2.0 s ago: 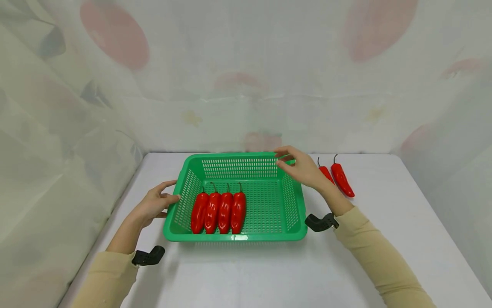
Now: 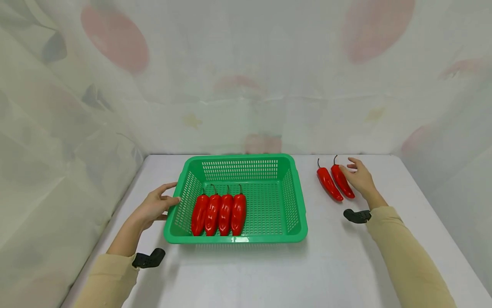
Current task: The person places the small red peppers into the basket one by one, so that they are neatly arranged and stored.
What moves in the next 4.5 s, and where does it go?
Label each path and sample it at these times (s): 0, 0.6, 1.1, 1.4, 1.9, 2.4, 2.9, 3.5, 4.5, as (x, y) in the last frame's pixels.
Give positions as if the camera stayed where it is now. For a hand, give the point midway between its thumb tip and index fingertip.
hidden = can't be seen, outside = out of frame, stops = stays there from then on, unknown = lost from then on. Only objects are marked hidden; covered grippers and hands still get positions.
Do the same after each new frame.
small red pepper: (341, 181) (341, 181) (341, 182) (340, 181) (341, 181) (340, 173) (332, 167) (320, 161) (294, 162)
right hand: (342, 161) (340, 171) (338, 173) (336, 174) (337, 173) (336, 165) (329, 155) (318, 149) (292, 148)

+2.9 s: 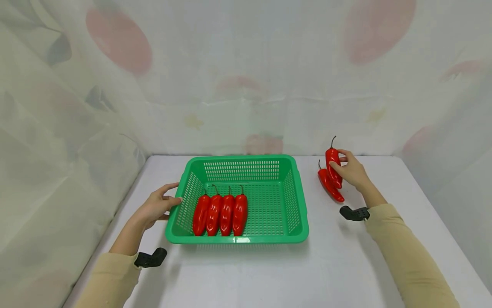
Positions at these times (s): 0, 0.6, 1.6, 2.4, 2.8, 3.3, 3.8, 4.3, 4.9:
small red pepper: (334, 168) (321, 162) (295, 163) (276, 173) (266, 181) (259, 189) (255, 194) (253, 201) (254, 205)
right hand: (330, 156) (319, 150) (293, 149) (271, 159) (261, 167) (252, 176) (248, 181) (245, 188) (246, 192)

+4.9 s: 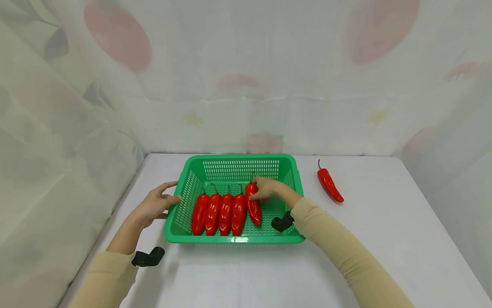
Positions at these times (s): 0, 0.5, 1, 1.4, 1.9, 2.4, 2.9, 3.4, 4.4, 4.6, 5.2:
small red pepper: (254, 204) (253, 208) (253, 212) stops
right hand: (245, 191) (247, 197) (248, 203) (249, 206) (249, 207) (250, 207) (249, 194) (251, 184) (271, 163) (280, 159) (305, 155)

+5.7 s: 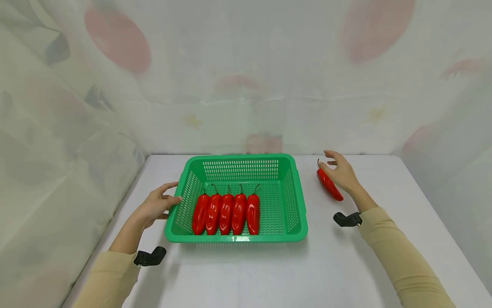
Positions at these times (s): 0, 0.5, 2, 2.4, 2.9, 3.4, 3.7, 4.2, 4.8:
small red pepper: (328, 184) (328, 184) (328, 183) (328, 183) (328, 180) (326, 173) (324, 171) (318, 166) (307, 162)
right hand: (318, 157) (325, 165) (320, 177) (320, 176) (322, 171) (321, 162) (320, 157) (315, 152) (303, 149)

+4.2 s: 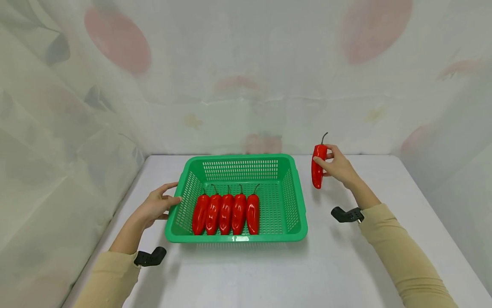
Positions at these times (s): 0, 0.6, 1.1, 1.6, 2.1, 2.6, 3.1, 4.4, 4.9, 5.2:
small red pepper: (317, 166) (307, 163) (297, 162) (288, 166) (277, 170) (271, 175) (268, 182) (265, 201) (266, 205) (266, 207)
right hand: (315, 152) (303, 150) (292, 148) (282, 151) (271, 156) (264, 160) (260, 169) (257, 187) (257, 192) (258, 196)

